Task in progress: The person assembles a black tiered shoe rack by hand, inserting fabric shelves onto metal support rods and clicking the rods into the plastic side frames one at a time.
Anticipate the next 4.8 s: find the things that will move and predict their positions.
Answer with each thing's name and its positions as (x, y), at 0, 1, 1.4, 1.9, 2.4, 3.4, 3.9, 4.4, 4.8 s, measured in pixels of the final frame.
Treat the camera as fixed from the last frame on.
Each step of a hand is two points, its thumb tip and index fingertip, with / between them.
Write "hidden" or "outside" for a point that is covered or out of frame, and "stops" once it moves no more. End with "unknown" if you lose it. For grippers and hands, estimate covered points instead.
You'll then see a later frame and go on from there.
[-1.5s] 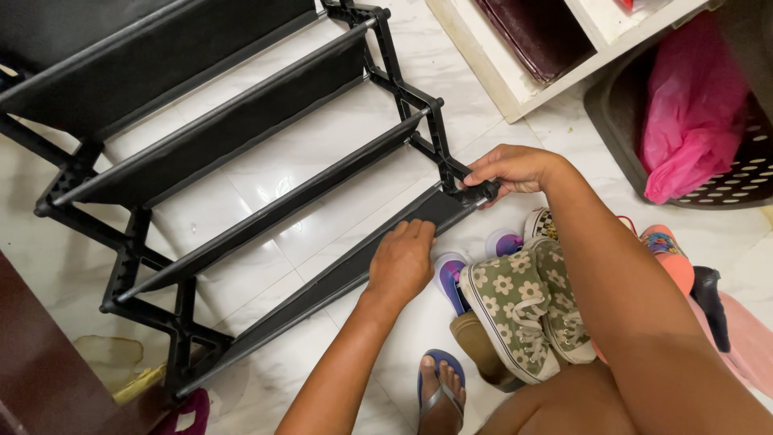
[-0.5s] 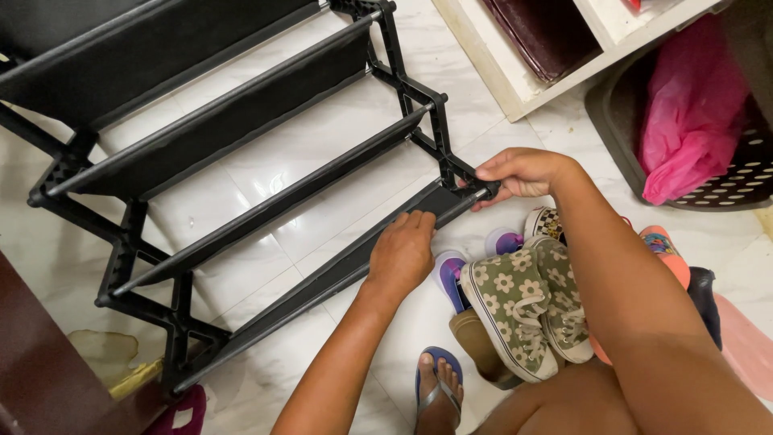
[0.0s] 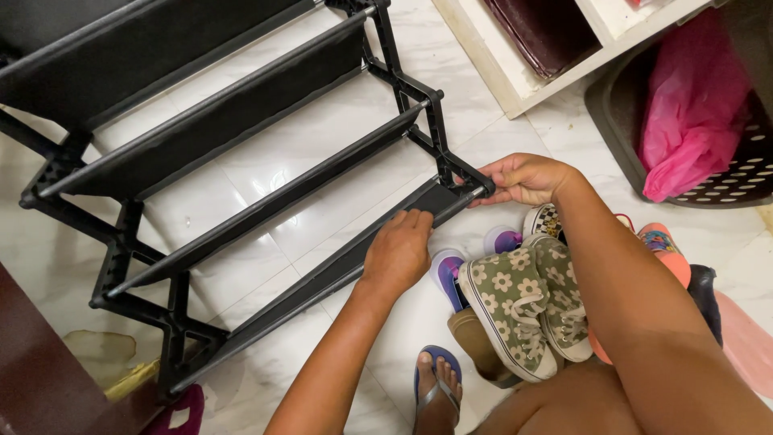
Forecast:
black tiered shoe rack: (227, 124) (230, 122) (231, 124) (231, 140) (228, 143) (224, 147) (220, 145) (221, 152) (232, 159)
left hand: (426, 234)/(426, 230) (428, 204)/(416, 195) (415, 202)/(415, 202) (413, 223)/(414, 226) (437, 211)/(429, 222) (451, 196)/(441, 201) (443, 201)/(436, 203) (442, 205)/(435, 207) (432, 208)/(427, 198)
right hand: (490, 177)/(467, 180) (478, 170)/(466, 188) (465, 176)/(462, 179) (463, 174)/(460, 182) (464, 172)/(461, 184) (463, 177)/(459, 189) (458, 178)/(455, 190) (456, 183)/(454, 192) (465, 183)/(463, 196)

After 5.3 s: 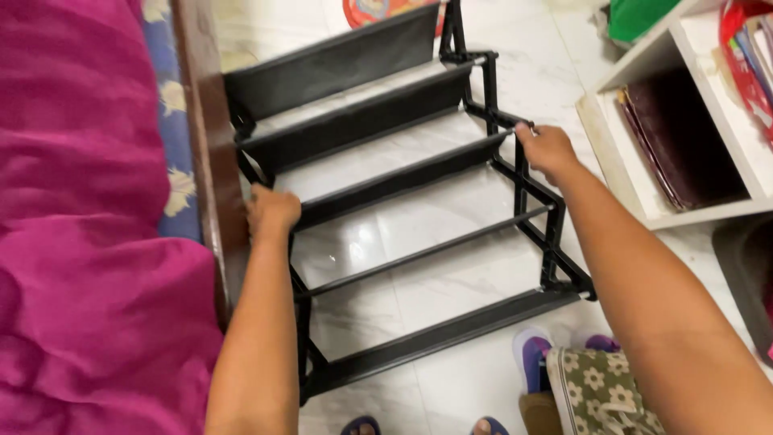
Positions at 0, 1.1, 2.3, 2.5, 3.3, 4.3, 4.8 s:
black tiered shoe rack: (393, 193) (420, 75) outside outside outside hidden hidden
left hand: (287, 194)/(255, 190) (208, 156)/(190, 146) outside outside/(12, 76) outside unknown
right hand: (518, 128)/(524, 142) (674, 108)/(701, 88) outside outside unknown

